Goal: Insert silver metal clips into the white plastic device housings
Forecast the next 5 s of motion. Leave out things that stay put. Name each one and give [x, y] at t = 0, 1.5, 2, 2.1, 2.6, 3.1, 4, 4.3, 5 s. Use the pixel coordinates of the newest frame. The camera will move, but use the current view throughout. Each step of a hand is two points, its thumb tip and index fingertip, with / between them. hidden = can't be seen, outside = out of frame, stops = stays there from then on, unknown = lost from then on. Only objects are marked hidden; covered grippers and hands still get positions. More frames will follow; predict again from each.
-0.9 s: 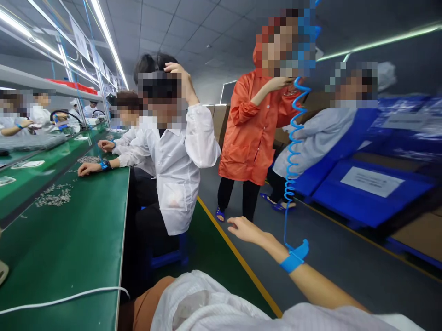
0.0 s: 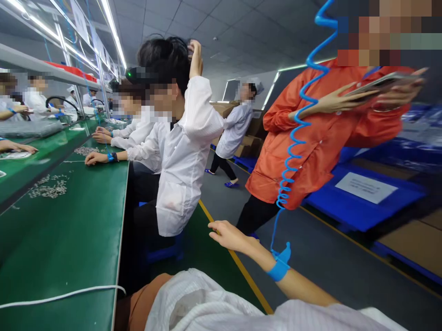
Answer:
right hand: [211, 232]/[206, 229] outside outside outside outside outside outside outside outside

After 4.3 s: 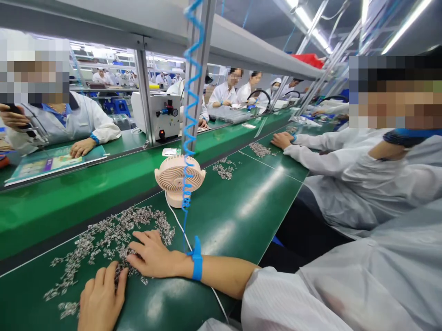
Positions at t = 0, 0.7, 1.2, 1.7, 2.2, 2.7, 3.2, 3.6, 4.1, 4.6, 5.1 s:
pile of small silver metal clips: [114, 241] [112, 250] [112, 257] [109, 255] [111, 252] [112, 252] [110, 252] [111, 253] [112, 253] [112, 252] [114, 255]
left hand: [121, 273]/[119, 265] [123, 272]/[110, 251] [125, 277]/[111, 256] [126, 277]/[112, 256] [112, 275]/[102, 259] [106, 279]/[103, 284] [99, 281]/[98, 271] [104, 282]/[101, 271] [133, 287]/[129, 259] [130, 285]/[125, 259] [147, 295]/[149, 266]
right hand: [128, 257]/[133, 253] [125, 265]/[125, 257] [134, 264]/[130, 246] [134, 250]/[136, 227] [140, 238]/[143, 219] [151, 228]/[152, 229] [149, 227]/[152, 229] [143, 237]/[144, 223] [144, 234]/[144, 225] [149, 222]/[155, 230] [159, 218]/[158, 225]

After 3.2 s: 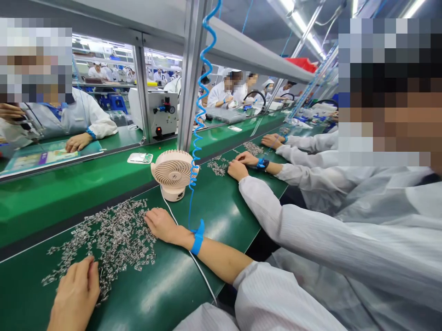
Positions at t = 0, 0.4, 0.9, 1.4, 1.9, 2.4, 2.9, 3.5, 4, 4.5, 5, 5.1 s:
pile of small silver metal clips: [107, 239] [109, 240] [109, 241] [109, 239] [113, 241] [113, 243] [105, 257] stops
left hand: [96, 266]/[95, 258] [101, 267]/[98, 258] [129, 273]/[125, 248] [126, 271]/[122, 248] [142, 280]/[144, 253] [141, 278]/[137, 253] [145, 237]/[143, 224] [145, 229]/[147, 231] [144, 230]/[146, 229] [143, 231]/[142, 234] [144, 231]/[143, 230] [142, 233]/[142, 230]
right hand: [145, 218]/[147, 221] [139, 228]/[140, 215] [140, 225]/[140, 217] [145, 213]/[151, 221] [155, 209]/[154, 216] [150, 214]/[146, 214] [148, 215]/[148, 220] [148, 226]/[146, 230] [148, 228]/[147, 233] [147, 233]/[140, 235] [146, 229]/[142, 232] [148, 228]/[144, 232]

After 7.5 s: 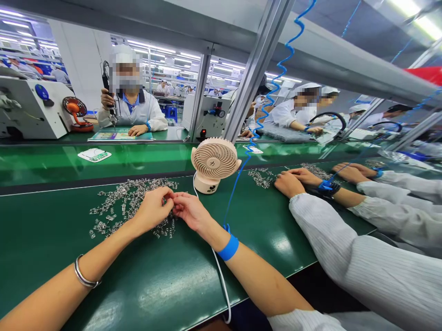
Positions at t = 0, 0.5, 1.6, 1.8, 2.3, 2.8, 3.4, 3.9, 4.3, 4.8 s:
left hand: [172, 199]/[175, 200] [169, 197]/[170, 200] [165, 202]/[168, 203] [165, 217]/[167, 201] [168, 217]/[166, 197] [159, 209]/[161, 214] [157, 235]/[158, 233] [173, 226]/[169, 228] [166, 222]/[169, 220] [171, 204]/[173, 208]
right hand: [173, 201]/[173, 196] [169, 201]/[171, 200] [178, 199]/[170, 194] [178, 200]/[170, 196] [182, 200]/[175, 196] [181, 205]/[177, 208] [188, 205]/[182, 200] [178, 208]/[174, 212] [180, 209]/[174, 209] [178, 206]/[174, 206]

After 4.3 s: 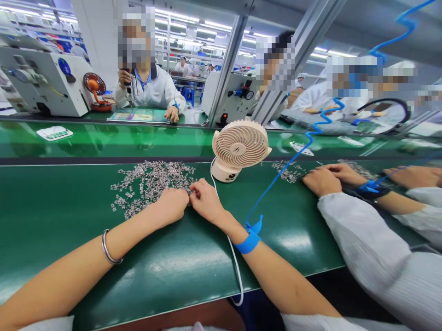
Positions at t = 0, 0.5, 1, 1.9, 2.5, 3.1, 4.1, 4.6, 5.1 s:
small silver metal clip: [189, 192] [191, 187] [174, 202] [170, 206] [172, 207] hidden [171, 205] [172, 204] [170, 207]
left hand: [181, 204]/[184, 203] [186, 187]/[188, 191] [173, 204]/[175, 208] [166, 208]/[168, 210] [170, 208]/[168, 207] [165, 206]/[165, 213] [167, 207]/[169, 213] [168, 206]/[173, 204] [166, 208]/[169, 212]
right hand: [195, 193]/[189, 193] [194, 190]/[190, 189] [179, 206]/[176, 211] [175, 207]/[171, 210] [177, 206]/[173, 213] [180, 205]/[176, 212] [173, 206]/[171, 210] stops

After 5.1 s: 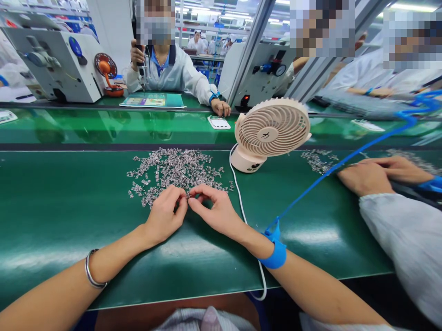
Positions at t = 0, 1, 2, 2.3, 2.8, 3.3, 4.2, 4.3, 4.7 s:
left hand: [183, 197]/[187, 201] [175, 187]/[174, 194] [171, 182]/[171, 180] [187, 189]/[186, 193] [190, 192]/[190, 198] [190, 198]/[191, 202] [193, 199]/[186, 207] [193, 199]/[186, 207] [190, 201]/[183, 206]
right hand: [191, 199]/[189, 199] [190, 201]/[182, 199] [185, 200]/[181, 201] [195, 189]/[189, 191] [191, 198]/[184, 200] [192, 202]/[182, 199] stops

